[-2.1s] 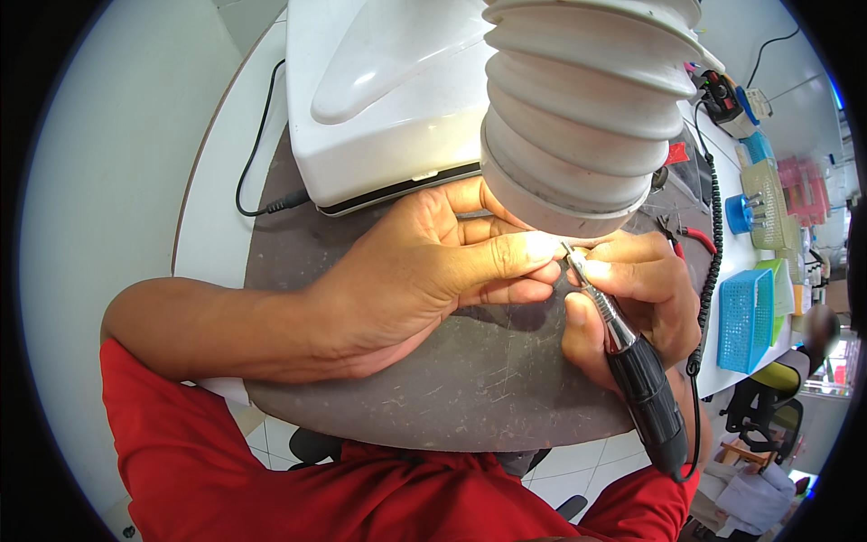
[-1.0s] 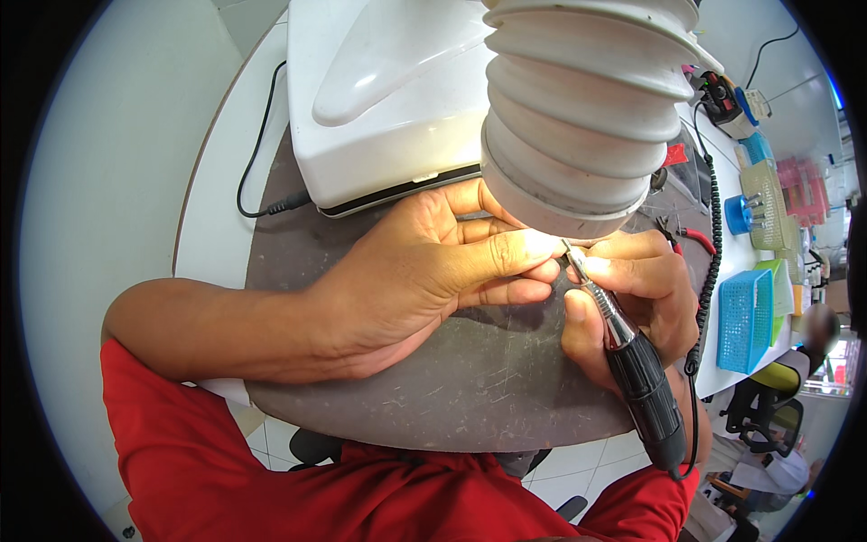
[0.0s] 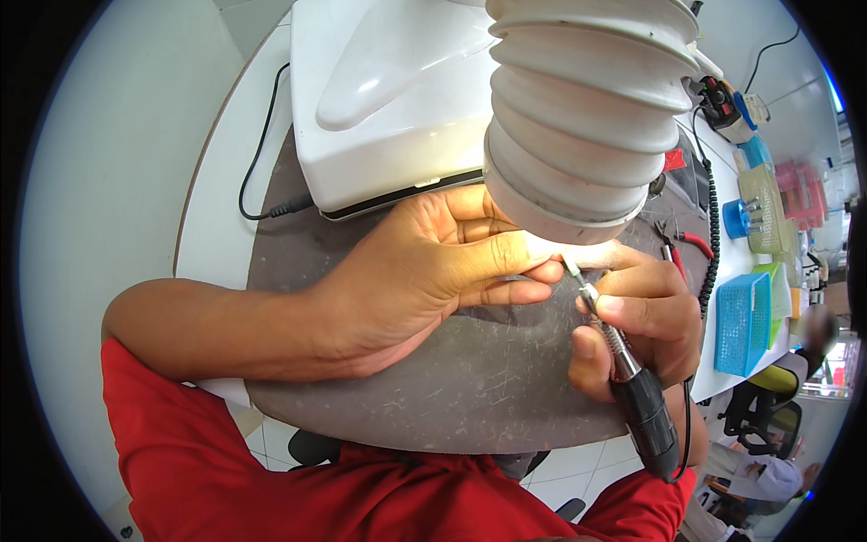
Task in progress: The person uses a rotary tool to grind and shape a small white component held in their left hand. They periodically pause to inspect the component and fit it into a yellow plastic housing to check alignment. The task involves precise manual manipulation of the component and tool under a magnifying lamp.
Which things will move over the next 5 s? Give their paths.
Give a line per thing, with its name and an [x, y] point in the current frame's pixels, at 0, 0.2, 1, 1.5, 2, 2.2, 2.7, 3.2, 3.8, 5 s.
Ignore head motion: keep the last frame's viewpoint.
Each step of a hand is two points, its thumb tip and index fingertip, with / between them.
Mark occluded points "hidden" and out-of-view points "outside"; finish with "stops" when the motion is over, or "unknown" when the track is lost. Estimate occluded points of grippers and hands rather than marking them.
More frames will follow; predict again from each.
black and silver rotary handpiece: [633, 383] [625, 386] [642, 375] [643, 375] [647, 372] [644, 380] [632, 383] [637, 374] stops
left hand: [536, 256]/[552, 219] [535, 254]/[549, 217] [545, 257]/[554, 234] [548, 261]/[557, 231] [546, 256]/[554, 238] [548, 259]/[554, 236] [545, 257]/[553, 222] [551, 260]/[559, 234] stops
right hand: [575, 332]/[610, 296] [563, 336]/[592, 303] [578, 311]/[617, 288] [580, 308]/[616, 283] [584, 310]/[620, 286] [580, 327]/[620, 298] [576, 330]/[602, 297] [575, 310]/[606, 285] [577, 316]/[603, 285] [566, 309]/[599, 285]

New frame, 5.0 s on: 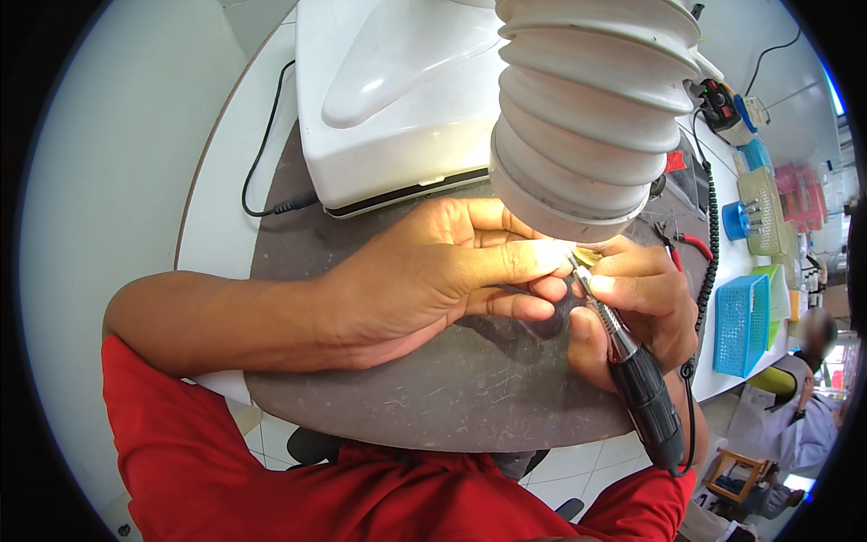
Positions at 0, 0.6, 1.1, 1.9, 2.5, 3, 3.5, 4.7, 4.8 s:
black and silver rotary handpiece: [634, 373] [634, 373] [638, 369] [777, 334] [708, 316] [702, 330] stops
small white denture piece: [568, 251] [567, 251] [568, 250] [556, 249] [558, 260] [518, 234] [532, 275] [518, 253] [518, 253]
small metal wire clasp: hidden hidden hidden hidden hidden [432, 291] hidden [508, 309] [506, 308]
left hand: [550, 255]/[564, 238] [552, 258]/[563, 240] [551, 256]/[562, 238] [557, 260]/[560, 242] [551, 275]/[552, 249] [516, 245]/[513, 230] [524, 283]/[523, 265] [517, 263]/[527, 215] [517, 263]/[527, 215]
right hand: [566, 307]/[598, 283] [568, 306]/[599, 279] [569, 306]/[603, 280] [772, 274]/[758, 249] [698, 335]/[716, 313] [593, 320]/[599, 308] [565, 302]/[577, 293] [529, 318]/[534, 297] [528, 317]/[534, 294]

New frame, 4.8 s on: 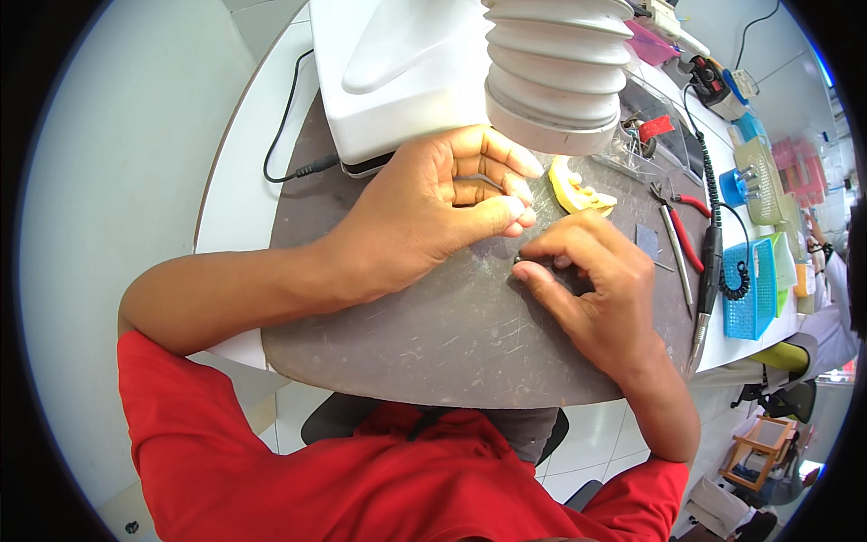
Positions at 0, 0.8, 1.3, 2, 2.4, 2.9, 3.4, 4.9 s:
small white denture piece: [523, 201] [573, 220] [550, 242] [555, 248] [555, 252] [560, 252] [559, 256] [543, 224]
small metal wire clasp: [516, 259] [512, 259] [543, 235] [548, 241] [550, 247] [554, 250] [554, 251] hidden
left hand: [522, 208]/[529, 169] [504, 265]/[505, 248] [525, 234]/[521, 233] [526, 244]/[520, 238] [531, 249]/[524, 240] [529, 255]/[534, 244] [527, 254]/[532, 238] [532, 245]/[548, 205]
right hand: [538, 269]/[541, 243] [586, 233]/[590, 216] [561, 256]/[567, 234] [563, 264]/[568, 240] [558, 267]/[561, 245] [566, 265]/[572, 246] [560, 269]/[572, 249] [729, 286]/[737, 310]

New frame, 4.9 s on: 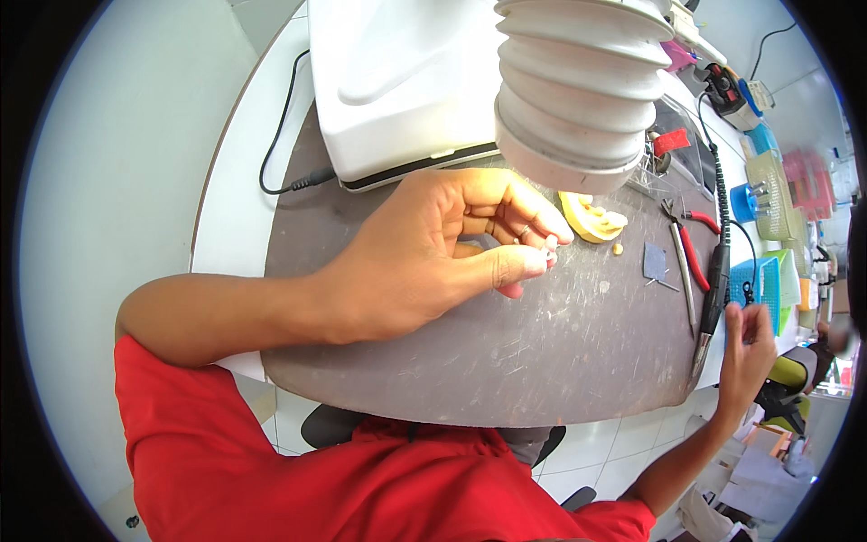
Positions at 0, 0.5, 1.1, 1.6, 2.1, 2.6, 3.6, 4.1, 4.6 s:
black and silver rotary handpiece: [713, 304] [742, 300] [639, 298] [629, 310] [617, 316] [616, 310] [625, 313] stops
left hand: [538, 269]/[556, 226] [545, 252]/[553, 227] [540, 255]/[550, 222] [546, 257]/[552, 234] [549, 261]/[553, 237] [545, 256]/[549, 224] [545, 261]/[543, 234] [545, 255]/[546, 229] [544, 253]/[549, 224]
right hand: [733, 305]/[739, 330] [742, 317]/[735, 329] [581, 307]/[624, 248] [585, 296]/[620, 263] [574, 299]/[599, 259] [573, 299]/[594, 259] [578, 306]/[593, 259] [588, 319]/[612, 266] [588, 316]/[608, 272]

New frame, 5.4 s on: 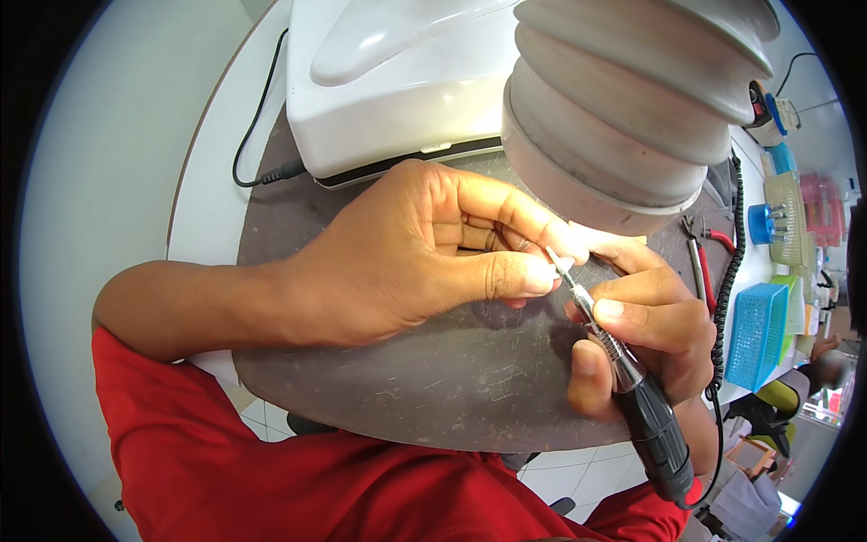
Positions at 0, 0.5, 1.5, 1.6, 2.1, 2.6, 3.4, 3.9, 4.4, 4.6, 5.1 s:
black and silver rotary handpiece: [637, 390] [636, 389] [634, 388] [635, 390] [651, 390] [650, 387] [651, 384] [653, 395] stops
left hand: [547, 285]/[554, 223] [550, 285]/[557, 226] [547, 287]/[559, 231] [546, 290]/[558, 233] [551, 291]/[559, 232] [545, 298]/[557, 237] [544, 308]/[556, 239] [543, 289]/[563, 228] [553, 283]/[578, 226] [551, 278]/[574, 226] [557, 279]/[581, 229]
right hand: [579, 351]/[610, 299] [576, 350]/[606, 296] [572, 342]/[596, 293] [577, 345]/[602, 296] [592, 356]/[628, 304] [590, 352]/[619, 301] [594, 360]/[622, 303] [592, 363]/[649, 312] [585, 360]/[627, 313] [584, 353]/[624, 312] [574, 342]/[627, 315]

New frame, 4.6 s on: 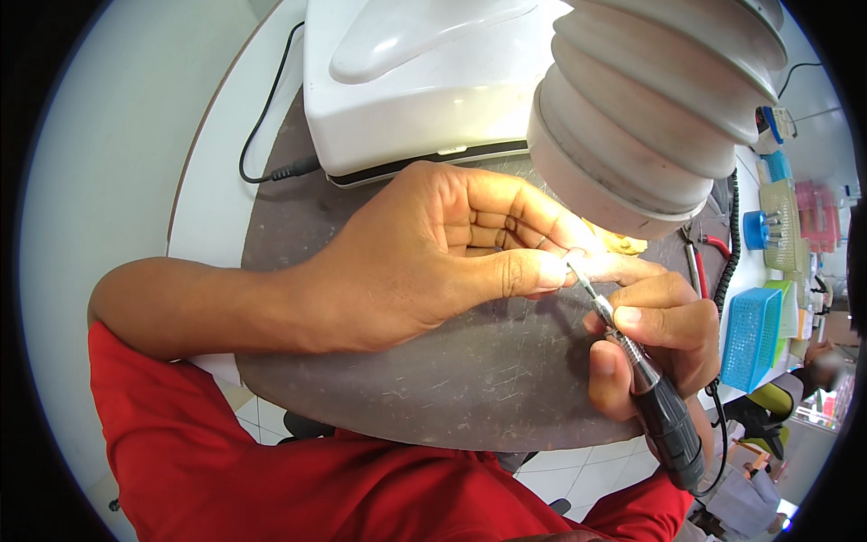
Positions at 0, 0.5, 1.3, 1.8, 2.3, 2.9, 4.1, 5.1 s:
left hand: [563, 281]/[584, 231] [570, 281]/[590, 234] [564, 283]/[590, 236] [558, 285]/[581, 227] [559, 287]/[581, 233] [548, 292]/[572, 217] [563, 282]/[580, 240] [550, 292]/[572, 209]
right hand: [592, 353]/[631, 313] [581, 342]/[634, 316] [596, 366]/[634, 316] [597, 367]/[633, 317] [595, 361]/[630, 316] [590, 364]/[628, 316] [592, 353]/[642, 310] [598, 374]/[641, 319]

